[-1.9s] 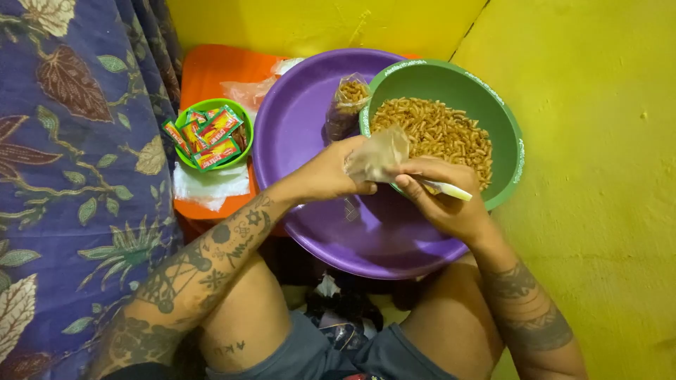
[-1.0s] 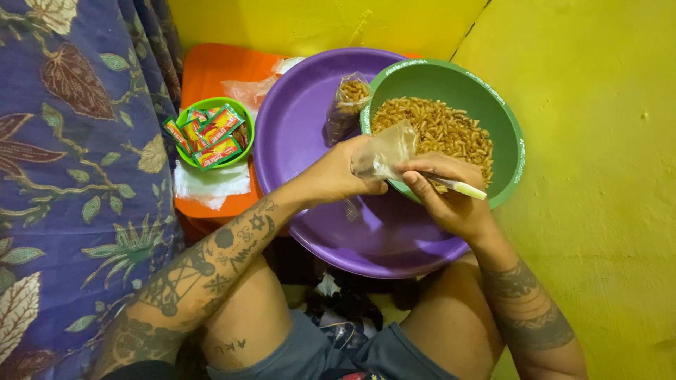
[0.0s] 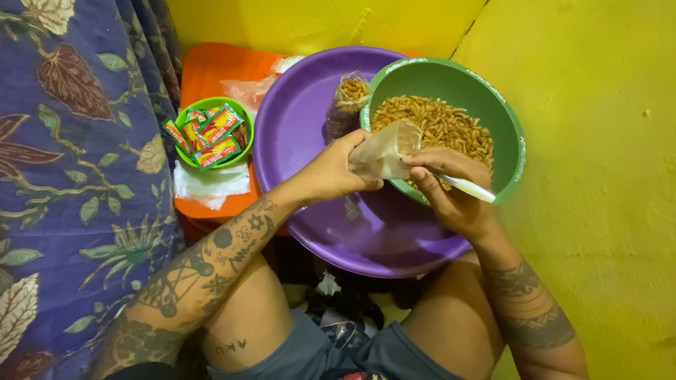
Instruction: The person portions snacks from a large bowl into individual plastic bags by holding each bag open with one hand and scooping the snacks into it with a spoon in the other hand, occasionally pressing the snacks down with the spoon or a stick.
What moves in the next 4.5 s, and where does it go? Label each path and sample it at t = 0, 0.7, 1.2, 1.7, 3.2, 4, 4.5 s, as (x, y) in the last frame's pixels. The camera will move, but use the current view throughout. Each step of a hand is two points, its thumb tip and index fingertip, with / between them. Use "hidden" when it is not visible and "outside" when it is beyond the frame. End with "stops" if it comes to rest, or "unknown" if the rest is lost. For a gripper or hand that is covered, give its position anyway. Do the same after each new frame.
clear plastic bag: (381, 153) (374, 148) (375, 158) (376, 158) (374, 159) (373, 163) (362, 130)
metal spoon: (439, 175) (435, 172) (434, 174) (430, 173) (431, 175) (415, 177) (483, 135)
left hand: (385, 183)/(382, 149) (375, 176)/(373, 151) (371, 181)/(373, 158) (369, 180)/(372, 159) (367, 179)/(374, 155) (377, 191)/(385, 161) (369, 162)/(368, 126)
right hand: (413, 168)/(406, 161) (409, 167)/(400, 161) (410, 168)/(399, 162) (408, 170)/(396, 162) (408, 169)/(396, 163) (393, 172)/(386, 171) (483, 129)/(465, 124)

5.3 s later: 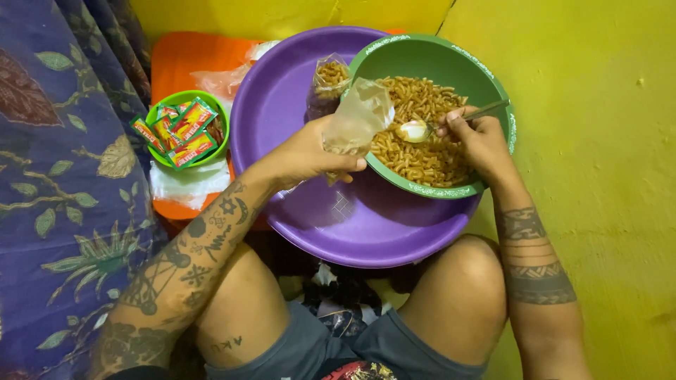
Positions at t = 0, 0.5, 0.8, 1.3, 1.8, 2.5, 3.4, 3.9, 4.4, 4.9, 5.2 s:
clear plastic bag: (355, 125) (351, 141) (359, 154) (360, 150) (357, 158) (363, 144) (362, 153) (361, 154) (359, 153) (357, 158) (359, 159)
metal spoon: (452, 120) (464, 115) (416, 139) (401, 164) (393, 174) (424, 164) (411, 160) (410, 163) (408, 167) (402, 168) (400, 165)
left hand: (362, 164)/(362, 129) (337, 167)/(339, 143) (346, 183)/(353, 157) (353, 181)/(361, 155) (349, 186)/(360, 157) (354, 179)/(364, 153) (355, 182)/(364, 154) (352, 182)/(359, 151) (348, 186)/(358, 156) (349, 191)/(359, 166) (357, 189)/(365, 162)
right hand: (452, 115)/(442, 123) (467, 104)/(455, 115) (407, 133)/(400, 144) (390, 162)/(380, 156) (375, 178)/(370, 167) (396, 158)/(387, 150) (389, 154)/(380, 152) (383, 157)/(377, 156) (380, 160)/(371, 159) (379, 163)/(370, 160) (375, 164)/(369, 164)

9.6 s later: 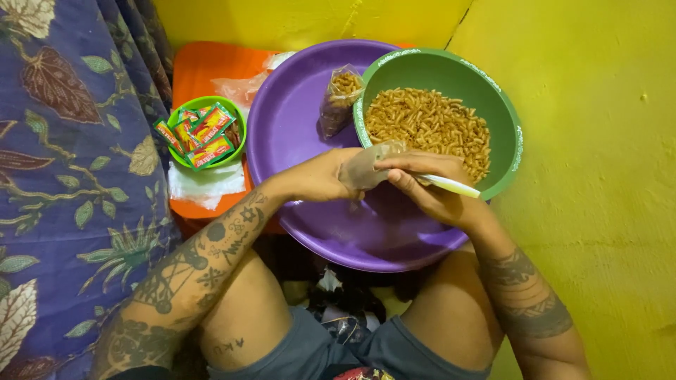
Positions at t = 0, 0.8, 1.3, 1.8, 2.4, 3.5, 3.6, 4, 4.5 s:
clear plastic bag: (367, 167) (364, 170) (365, 170) (365, 170) (365, 173) (366, 173) (366, 168) (365, 154) (338, 110)
metal spoon: (418, 175) (406, 178) (408, 177) (410, 176) (404, 181) (406, 178) (414, 175) (462, 141) (455, 137)
left hand: (358, 199)/(375, 173) (362, 203)/(377, 177) (359, 203)/(375, 178) (360, 204)/(377, 180) (362, 203)/(379, 178) (362, 203)/(379, 179) (360, 200)/(377, 174) (360, 191)/(371, 161) (355, 160)/(356, 122)
right hand: (395, 172)/(379, 165) (388, 180)/(372, 173) (391, 177)/(375, 171) (390, 177)/(375, 170) (387, 182)/(372, 178) (388, 177)/(373, 174) (391, 173)/(375, 164) (454, 127)/(429, 118) (441, 135)/(437, 135)

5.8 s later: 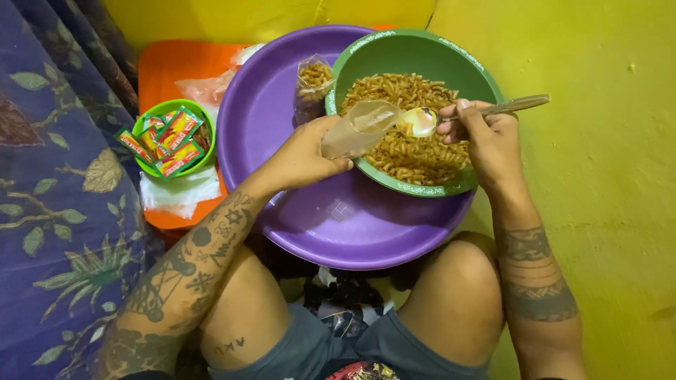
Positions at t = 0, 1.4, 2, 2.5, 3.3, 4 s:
clear plastic bag: (357, 131) (355, 163) (349, 173) (352, 166) stops
metal spoon: (473, 113) (408, 168) (391, 180) (390, 176) (391, 176) (400, 171)
left hand: (350, 167)/(348, 138) (349, 194)/(362, 166) (346, 199)/(364, 170) (353, 192)/(360, 163) (355, 191)/(360, 160) (347, 195)/(356, 161)
right hand: (464, 102)/(446, 111) (382, 166)/(369, 158) (366, 186)/(359, 181) (369, 178)/(362, 178) (366, 175)/(367, 175) (376, 168)/(373, 166)

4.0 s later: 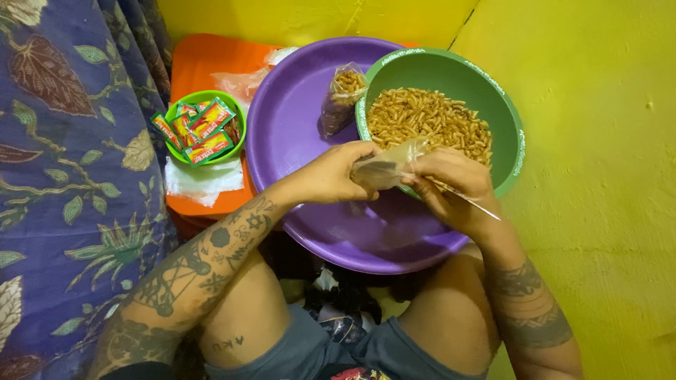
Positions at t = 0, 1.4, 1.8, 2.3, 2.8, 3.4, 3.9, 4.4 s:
metal spoon: (432, 180) (424, 183) (422, 181) (419, 179) (419, 180) (417, 187) stops
right hand: (408, 176)/(406, 173) (404, 176)/(398, 175) (404, 175)/(397, 175) (404, 175)/(392, 173) (401, 176)/(394, 173) (397, 182)/(390, 181) (397, 179)/(389, 183) (391, 185)/(381, 179)

